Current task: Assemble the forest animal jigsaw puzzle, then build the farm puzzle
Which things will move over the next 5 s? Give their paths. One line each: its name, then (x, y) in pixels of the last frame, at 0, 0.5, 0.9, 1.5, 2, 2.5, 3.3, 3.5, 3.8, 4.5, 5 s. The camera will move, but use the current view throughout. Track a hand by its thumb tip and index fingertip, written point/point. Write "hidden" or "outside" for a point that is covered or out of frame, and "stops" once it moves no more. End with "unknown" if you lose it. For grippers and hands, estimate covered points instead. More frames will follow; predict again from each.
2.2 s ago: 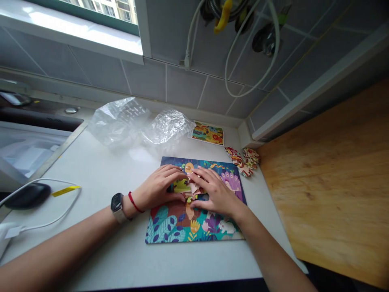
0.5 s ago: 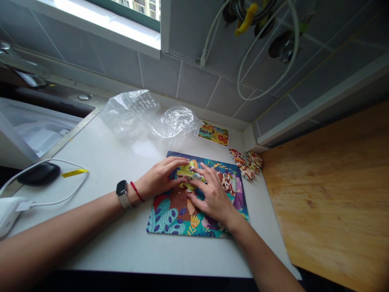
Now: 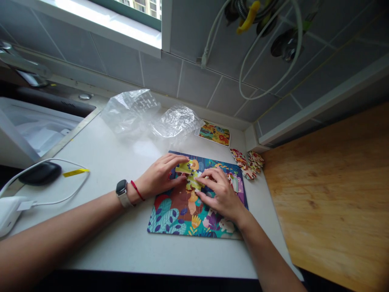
green straight-edged puzzle piece: (183, 169) (184, 174) (184, 175) (185, 176) (185, 179) (187, 187) (186, 181) (186, 184) (186, 191) (186, 182) (185, 177)
yellow-green puzzle piece: (194, 182) (196, 178) (195, 177) (198, 182) (197, 181) (214, 206) stops
pale blue puzzle piece: hidden hidden hidden hidden (196, 178) (199, 177) (196, 178) (203, 193) stops
left hand: (186, 176)/(190, 161) (187, 181)/(194, 167) (187, 181)/(193, 167) (187, 183)/(194, 169) (188, 187)/(197, 174) (189, 196)/(199, 181) (189, 192)/(195, 173) (190, 197)/(196, 177) (189, 204)/(195, 188) (188, 191)/(196, 176) (188, 184)/(193, 167)
right hand: (198, 189)/(194, 180) (205, 186)/(199, 179) (208, 185)/(197, 181) (207, 180)/(199, 175) (205, 179)/(204, 177) (201, 182)/(203, 169) (210, 183)/(210, 167) (208, 186)/(208, 168) (213, 184)/(212, 168) (203, 190)/(198, 169) (200, 191)/(198, 168)

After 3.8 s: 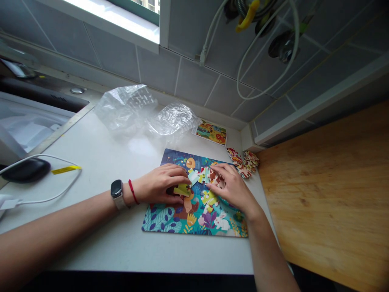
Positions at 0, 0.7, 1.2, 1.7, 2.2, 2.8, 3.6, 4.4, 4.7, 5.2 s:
red barn window puzzle piece: hidden (197, 174) (194, 176) (202, 172) (190, 171) (187, 170) (188, 172) (186, 177) (186, 180) (184, 174)
pale sky and hill puzzle piece: hidden hidden hidden hidden hidden (205, 174) (206, 184) (196, 165) (196, 168) (190, 164)
green straight-edged puzzle piece: (182, 190) (182, 180) (181, 176) (185, 190) (188, 205) stops
left hand: (184, 202)/(191, 187) (184, 189)/(193, 174) (184, 182)/(189, 166) (187, 211)/(194, 199) (186, 190)/(191, 182) (183, 180)/(187, 179) (182, 179)/(188, 174) (186, 183)/(187, 177) (185, 184)/(187, 179) (185, 182)/(188, 157)
right hand: (209, 183)/(208, 167) (199, 189)/(195, 167) (196, 190)/(195, 167) (209, 170)/(205, 166) (207, 189)/(206, 168) (208, 185)/(209, 170) (205, 188)/(203, 179) (201, 175)/(199, 160) (202, 169)/(199, 163) (189, 161)/(185, 158)

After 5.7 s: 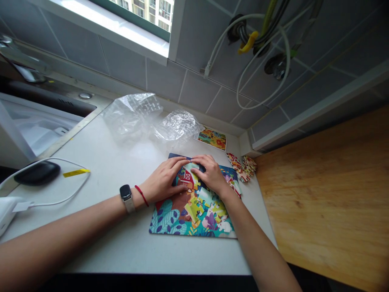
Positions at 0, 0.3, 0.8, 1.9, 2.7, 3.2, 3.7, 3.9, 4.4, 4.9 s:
cream and brown cow puzzle piece: hidden (221, 186) (223, 187) (198, 202) (200, 214) stops
red barn door puzzle piece: hidden hidden hidden hidden hidden (185, 183) (172, 178) (170, 181) (172, 180) (175, 173)
left hand: (190, 186)/(192, 163) (188, 188)/(191, 179) (186, 189)/(197, 178) (191, 205)/(198, 201) (191, 189)/(200, 185) (190, 192)/(198, 179) (182, 181)/(190, 174) (180, 184)/(188, 182) (182, 184)/(191, 180) (182, 179)/(188, 169)
right hand: (193, 167)/(190, 161) (220, 169)/(216, 167) (219, 196)/(219, 182) (221, 193)/(217, 179) (215, 195)/(210, 173) (213, 185)/(208, 171) (204, 195)/(197, 184) stops

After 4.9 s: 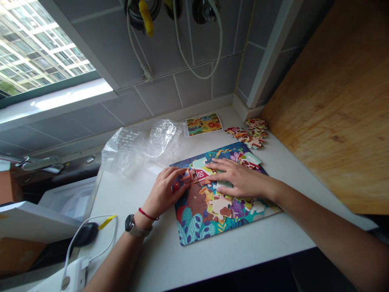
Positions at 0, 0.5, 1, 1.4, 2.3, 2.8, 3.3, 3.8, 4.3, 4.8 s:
red barn door puzzle piece: (182, 181) (183, 174) (184, 172) (184, 172) (193, 203) stops
pale sky puzzle piece with red roof edge: (252, 160) (252, 160) (252, 160) (252, 160) (251, 156) (201, 175) (188, 181) (184, 177) stops
left hand: (188, 183)/(188, 171) (186, 177)/(186, 170) (185, 175)/(186, 170) (184, 177)/(181, 167) (191, 207)/(193, 197) (178, 179)/(182, 172) (188, 191)/(192, 185) (182, 185)/(186, 180) stops
right hand: (218, 190)/(205, 181) (218, 190)/(205, 181) (218, 190)/(205, 181) (218, 190)/(205, 181) (248, 166)/(251, 159) (212, 184)/(200, 167) (208, 186)/(196, 178) (234, 153)/(224, 148) (245, 167)/(243, 155) (251, 165)/(247, 158)

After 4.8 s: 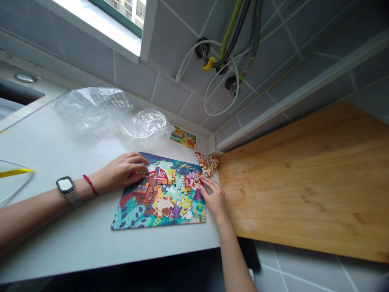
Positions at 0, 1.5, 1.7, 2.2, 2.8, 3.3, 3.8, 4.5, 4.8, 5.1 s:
red and orange puzzle piece: hidden hidden hidden hidden (163, 168) (163, 168) (178, 162) (181, 163) stops
farmer figure puzzle piece: hidden hidden hidden hidden (152, 174) (152, 178) (156, 186) (159, 192) stops
left hand: (145, 175)/(148, 173) (145, 175)/(155, 170) (145, 172)/(153, 167) (145, 169)/(150, 168) (148, 176)/(153, 165) (147, 180)/(154, 172) (148, 191)/(156, 184) (151, 196)/(158, 191) (153, 197)/(156, 191) (153, 197)/(160, 189)
right hand: (200, 185)/(200, 179) (181, 189)/(185, 175) (186, 189)/(184, 175) (185, 182)/(181, 169) (165, 176)/(164, 160) (165, 174)/(163, 163) (178, 166)/(178, 159) (164, 196)/(166, 186) (164, 202)/(168, 189) (164, 201)/(170, 190)

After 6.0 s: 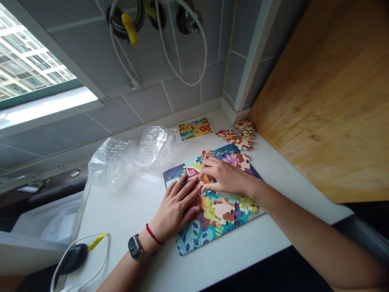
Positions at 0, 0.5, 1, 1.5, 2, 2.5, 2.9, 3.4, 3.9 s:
red and orange puzzle piece: (208, 155) (208, 155) (208, 155) (208, 155) (208, 155) (206, 156) (195, 170) (197, 169) (213, 154)
left hand: (197, 206)/(202, 185) (177, 194)/(181, 182) (178, 188)/(178, 181) (176, 185)/(180, 179) (170, 184)/(174, 178) (171, 185)/(175, 178) (170, 185)/(175, 179) (171, 184)/(172, 175) (173, 187)/(175, 178)
right hand: (203, 189)/(200, 182) (203, 192)/(194, 181) (199, 183)/(190, 179) (201, 173)/(191, 172) (222, 140)/(219, 136) (208, 160)/(205, 153) (201, 166)/(196, 159) (203, 173)/(195, 163) (213, 155)/(212, 144)

